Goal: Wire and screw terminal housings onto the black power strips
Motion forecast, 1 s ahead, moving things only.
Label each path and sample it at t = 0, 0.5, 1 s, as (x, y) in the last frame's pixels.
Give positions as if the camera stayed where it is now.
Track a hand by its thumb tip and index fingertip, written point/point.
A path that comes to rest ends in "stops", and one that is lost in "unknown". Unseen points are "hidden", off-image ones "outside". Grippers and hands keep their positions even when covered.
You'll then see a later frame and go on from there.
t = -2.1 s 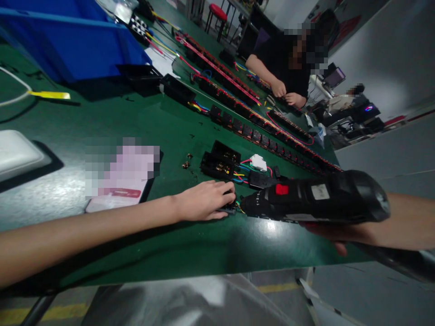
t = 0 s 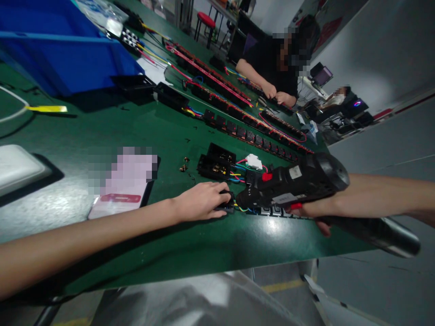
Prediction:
right hand: (295, 213)/(319, 228) (295, 212)/(308, 218) unknown

